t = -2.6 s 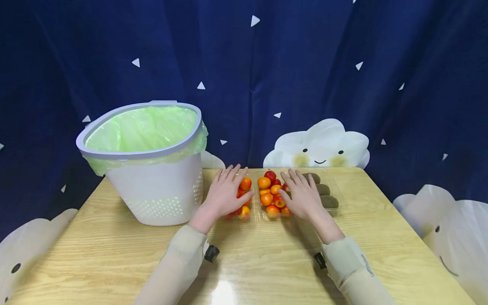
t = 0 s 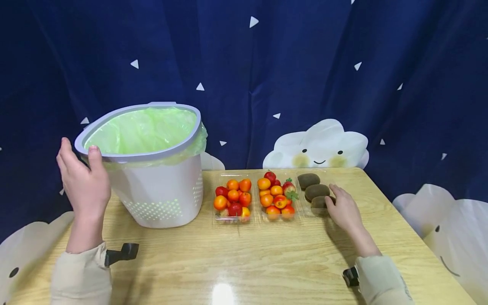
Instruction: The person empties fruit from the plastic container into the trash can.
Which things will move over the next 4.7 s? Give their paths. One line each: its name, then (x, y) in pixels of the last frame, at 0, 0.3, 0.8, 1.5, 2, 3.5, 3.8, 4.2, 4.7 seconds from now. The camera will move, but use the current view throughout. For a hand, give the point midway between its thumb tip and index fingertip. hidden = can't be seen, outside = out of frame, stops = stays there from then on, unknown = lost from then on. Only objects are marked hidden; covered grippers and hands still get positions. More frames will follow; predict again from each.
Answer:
clear plastic kiwi container: (317, 194) (317, 194) (317, 194) (318, 193) (317, 192) (310, 173) (304, 166) (295, 158) (282, 150)
left hand: (81, 143) (88, 135) (84, 135) (87, 137) (88, 138) (86, 137) (86, 138) (90, 132) (87, 135)
right hand: (331, 190) (333, 189) (340, 185) (338, 183) (339, 183) (334, 163) (328, 157) (319, 148) (307, 138)

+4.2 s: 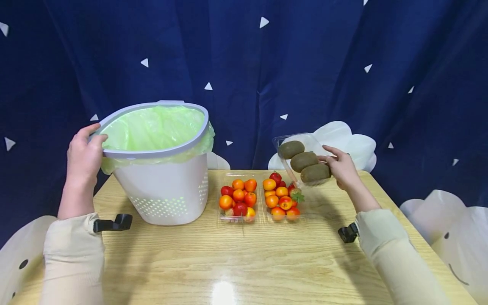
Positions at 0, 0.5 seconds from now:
clear plastic kiwi container: (303, 160) (292, 151)
right hand: (327, 150) (314, 139)

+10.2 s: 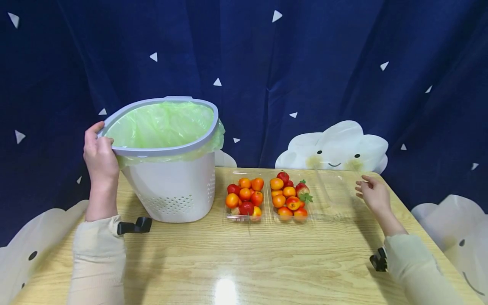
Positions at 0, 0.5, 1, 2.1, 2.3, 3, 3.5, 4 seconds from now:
right hand: (365, 178) (367, 190) (369, 191) (357, 183) (343, 179) (315, 184) (311, 188) (311, 189)

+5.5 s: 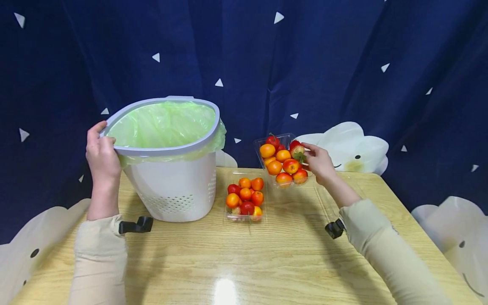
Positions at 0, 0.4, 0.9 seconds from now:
clear plastic mixed fruit container: (283, 161) (282, 148) (269, 128)
right hand: (305, 149) (305, 137) (293, 117)

